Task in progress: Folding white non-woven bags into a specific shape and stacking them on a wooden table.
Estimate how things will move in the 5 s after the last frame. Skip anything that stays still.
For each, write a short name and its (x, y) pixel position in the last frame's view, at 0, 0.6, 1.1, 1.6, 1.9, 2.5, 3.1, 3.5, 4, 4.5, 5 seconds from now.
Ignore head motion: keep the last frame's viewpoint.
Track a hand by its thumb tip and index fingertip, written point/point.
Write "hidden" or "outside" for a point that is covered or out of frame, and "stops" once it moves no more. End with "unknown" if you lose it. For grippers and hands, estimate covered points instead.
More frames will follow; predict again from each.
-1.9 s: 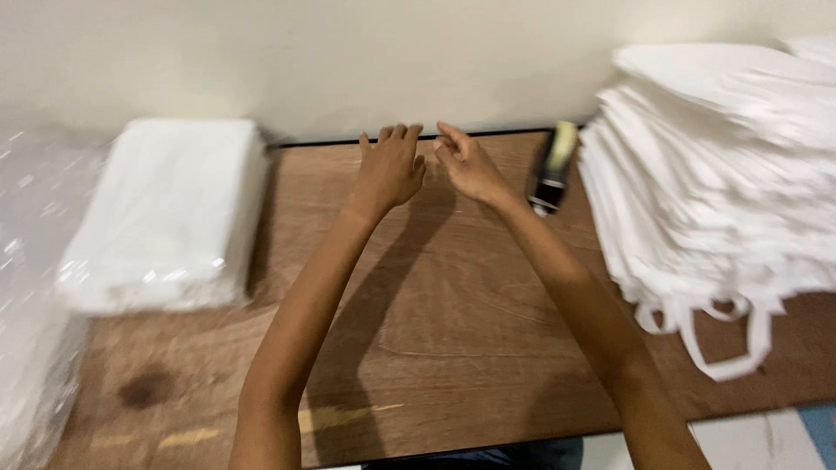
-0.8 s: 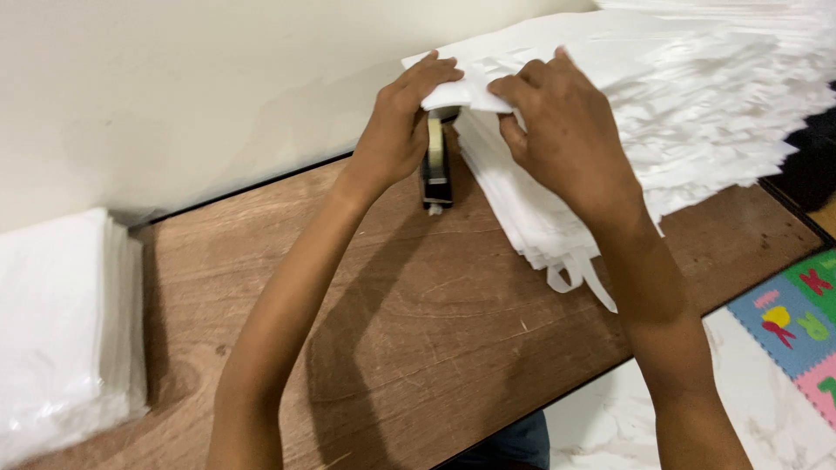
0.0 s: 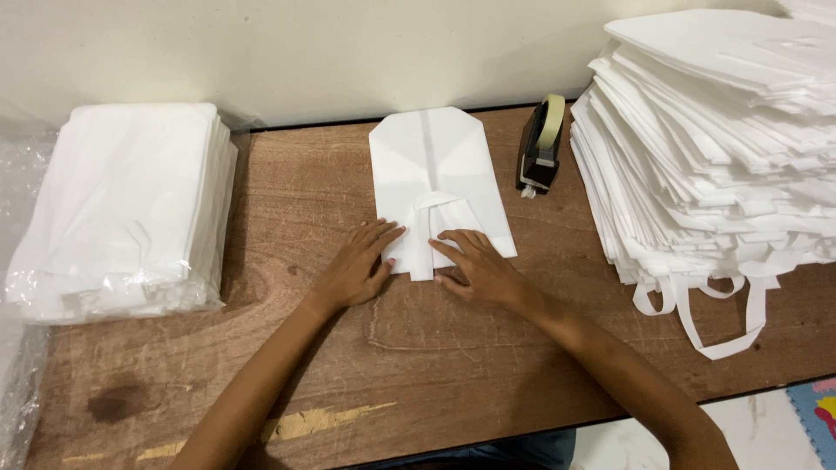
white non-woven bag: (438, 193) (431, 213) (430, 220) (447, 236) (447, 236) (447, 236) (447, 236) (447, 236) hidden hidden hidden
white non-woven bag: (718, 46) (718, 46) (718, 46) (718, 46) (718, 46) (710, 58) (463, 164) (446, 191) (445, 207) (462, 232) (462, 232)
white non-woven bag: hidden hidden hidden hidden hidden hidden (567, 155) (531, 171) (526, 169) (547, 85) (502, 88)
left hand: (389, 265)/(405, 233) (404, 270)/(406, 238) (396, 269)/(401, 239) (501, 174)/(518, 144) (693, 117)/(762, 38) (681, 106)/(727, 96) (418, 237)/(447, 213) (400, 274)/(418, 256) (420, 306)/(429, 269) (398, 240)/(402, 243) (438, 159)/(423, 130)
right hand: (438, 277)/(428, 243) (478, 258)/(496, 235) (479, 261)/(479, 232) (636, 162)/(632, 123) outside (752, 133)/(787, 98) (474, 232)/(471, 230) (460, 260)/(464, 223) (551, 199)/(544, 192) (617, 105)/(608, 71) (578, 115)/(573, 88)

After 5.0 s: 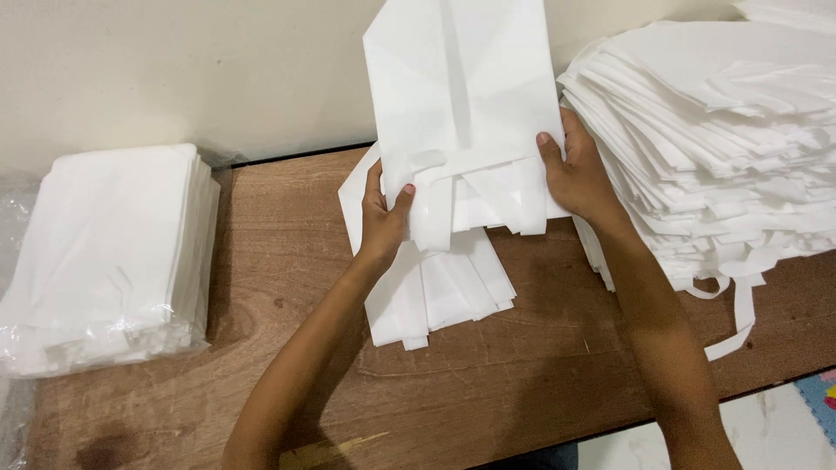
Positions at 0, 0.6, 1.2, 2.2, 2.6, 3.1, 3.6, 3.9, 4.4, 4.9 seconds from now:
white non-woven bag: (466, 111) (806, 75) (579, 127) (418, 241) (416, 239) (421, 236) (421, 237) (417, 238) (416, 240) (425, 249)
left hand: (411, 183)/(396, 156) (675, 43)/(671, 51) (499, 133)/(493, 95) (386, 295)/(362, 265) (371, 270)/(349, 248) (389, 315)/(346, 248) (388, 344)/(375, 271) (371, 341)/(373, 272) (378, 342)/(373, 265) (427, 308)/(426, 227)
right hand: (542, 131)/(536, 106) outside (681, 144)/(691, 99) (491, 271)/(485, 243) (494, 254)/(488, 238) (484, 299)/(497, 234) (501, 314)/(486, 253) (492, 316)/(477, 257) (496, 316)/(483, 258) (538, 253)/(523, 227)

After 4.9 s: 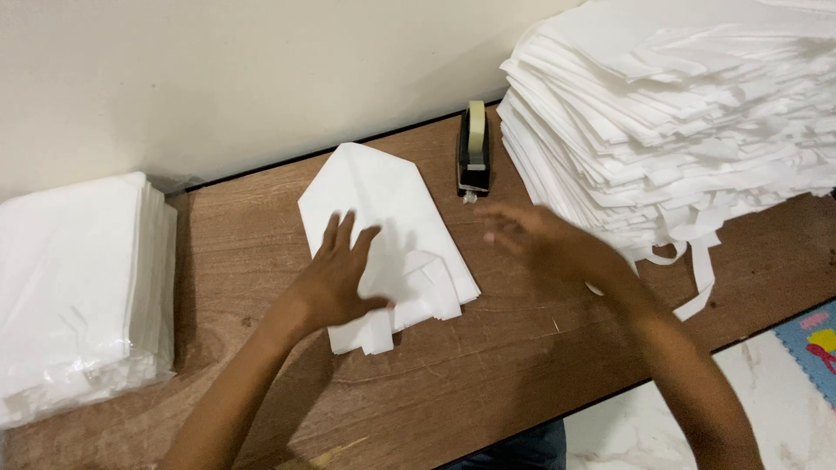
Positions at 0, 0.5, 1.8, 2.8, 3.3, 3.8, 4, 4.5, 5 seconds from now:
white non-woven bag: (634, 39) (674, 31) (376, 239) (377, 249) (373, 249) stops
left hand: (386, 308)/(378, 228) (595, 108)/(625, 47) (327, 321)/(342, 293) (347, 365)/(341, 312) (344, 364)/(338, 318) (349, 364)/(340, 320) (349, 361)/(341, 324) (347, 364)/(340, 320) (346, 364)/(335, 316)
right hand: (487, 240)/(473, 217) (814, 34)/outside (445, 298)/(427, 283) (470, 312)/(455, 275) (464, 327)/(449, 274) (465, 310)/(449, 269) (465, 308)/(452, 273) (466, 325)/(454, 278) (461, 325)/(450, 265)

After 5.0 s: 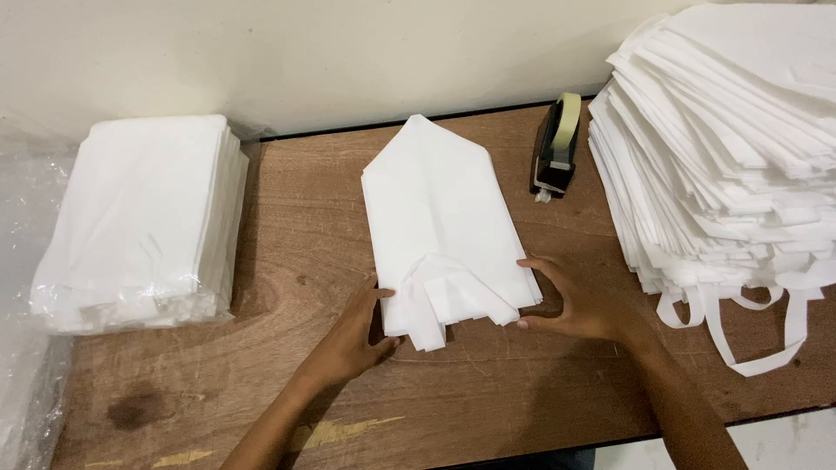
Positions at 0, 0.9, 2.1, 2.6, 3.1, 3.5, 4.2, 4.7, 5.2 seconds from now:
white non-woven bag: (440, 232) (475, 261) (475, 261) hidden hidden hidden hidden hidden hidden
white non-woven bag: (758, 52) (758, 52) (517, 133) (440, 231) (443, 231) (442, 233) (443, 229) (459, 244) (459, 244)
left hand: (396, 342)/(394, 293) (776, 119)/(832, 41) (459, 178)/(507, 180) (391, 332)/(408, 298) (394, 319)/(388, 294) (387, 304)/(381, 294) (384, 304)/(376, 265) (485, 217)/(477, 161) (782, 134)/outside
right hand: (521, 328)/(518, 264) outside (660, 187)/(620, 158) (490, 316)/(474, 276) (522, 321)/(520, 250) (518, 325)/(520, 252) (511, 323)/(524, 251) (587, 247)/(581, 195) outside

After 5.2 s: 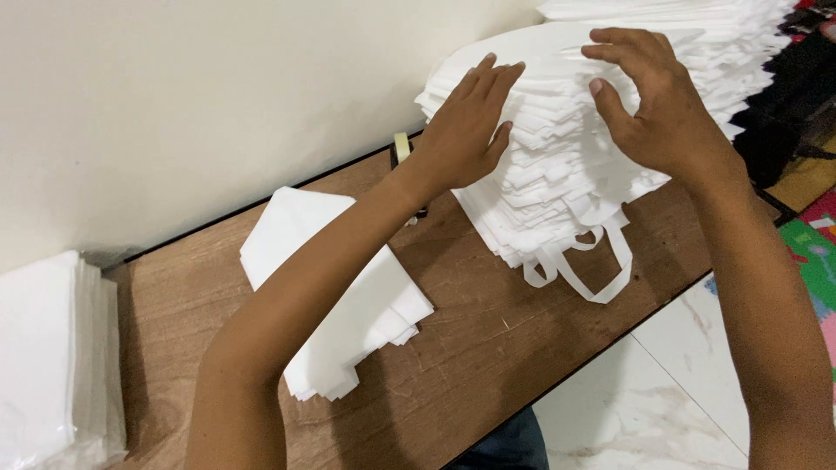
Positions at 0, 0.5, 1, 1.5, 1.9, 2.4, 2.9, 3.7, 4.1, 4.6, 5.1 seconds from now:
white non-woven bag: (542, 52) (546, 59) (547, 49) (350, 235) (335, 277) (334, 275) (334, 275) (328, 279) (326, 279) (318, 277) (317, 280)
left hand: (507, 122)/(520, 69) (556, 98)/(584, 72) (487, 55)/(508, 46) (272, 321)/(290, 301) (301, 397)/(308, 377) (296, 392)/(247, 342) (316, 394)/(263, 335) (315, 395)/(293, 347) (315, 389)/(293, 347) (296, 394)/(275, 346) (277, 373)/(265, 311)
right hand: (596, 82)/(584, 50) (628, 102)/(607, 59) (590, 62)/(583, 35) (407, 256)/(384, 258) (392, 343)/(374, 323) (402, 332)/(382, 273) (410, 338)/(397, 265) (422, 322)/(397, 284) (424, 319)/(398, 285) (408, 328)/(383, 289) (408, 312)/(393, 264)

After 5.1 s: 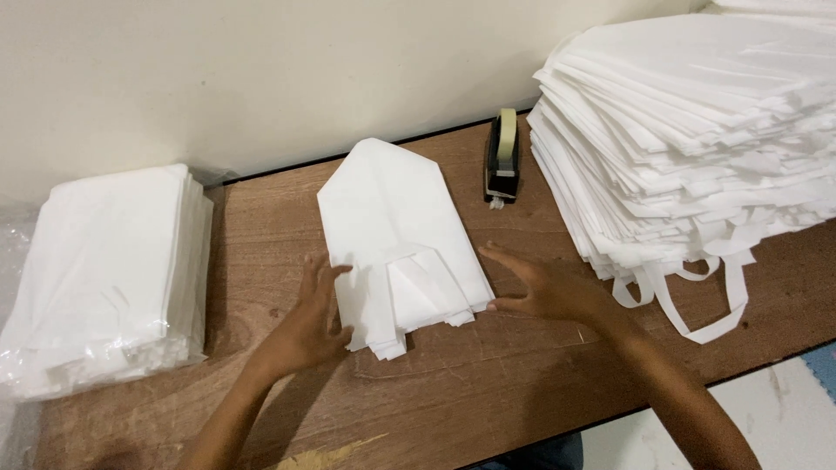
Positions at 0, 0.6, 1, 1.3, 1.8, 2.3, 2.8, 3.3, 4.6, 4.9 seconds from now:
white non-woven bag: (660, 55) (660, 55) (660, 55) (686, 68) (502, 82) (405, 238) (403, 239) (404, 239) (409, 255) (409, 255)
left hand: (352, 328)/(351, 266) (714, 122)/(721, 70) (769, 122)/(773, 88) (724, 87)/(722, 88) (463, 87)/(478, 88) (369, 350)/(373, 329) (372, 346)/(367, 330) (360, 344)/(359, 331) (480, 193)/(493, 152) (689, 106)/(720, 48)
right hand: (491, 303)/(483, 249) outside outside outside/(813, 76) (596, 126)/(572, 79) (449, 325)/(433, 293) (447, 325)/(431, 289) (476, 320)/(465, 261) (587, 175)/(566, 146) outside

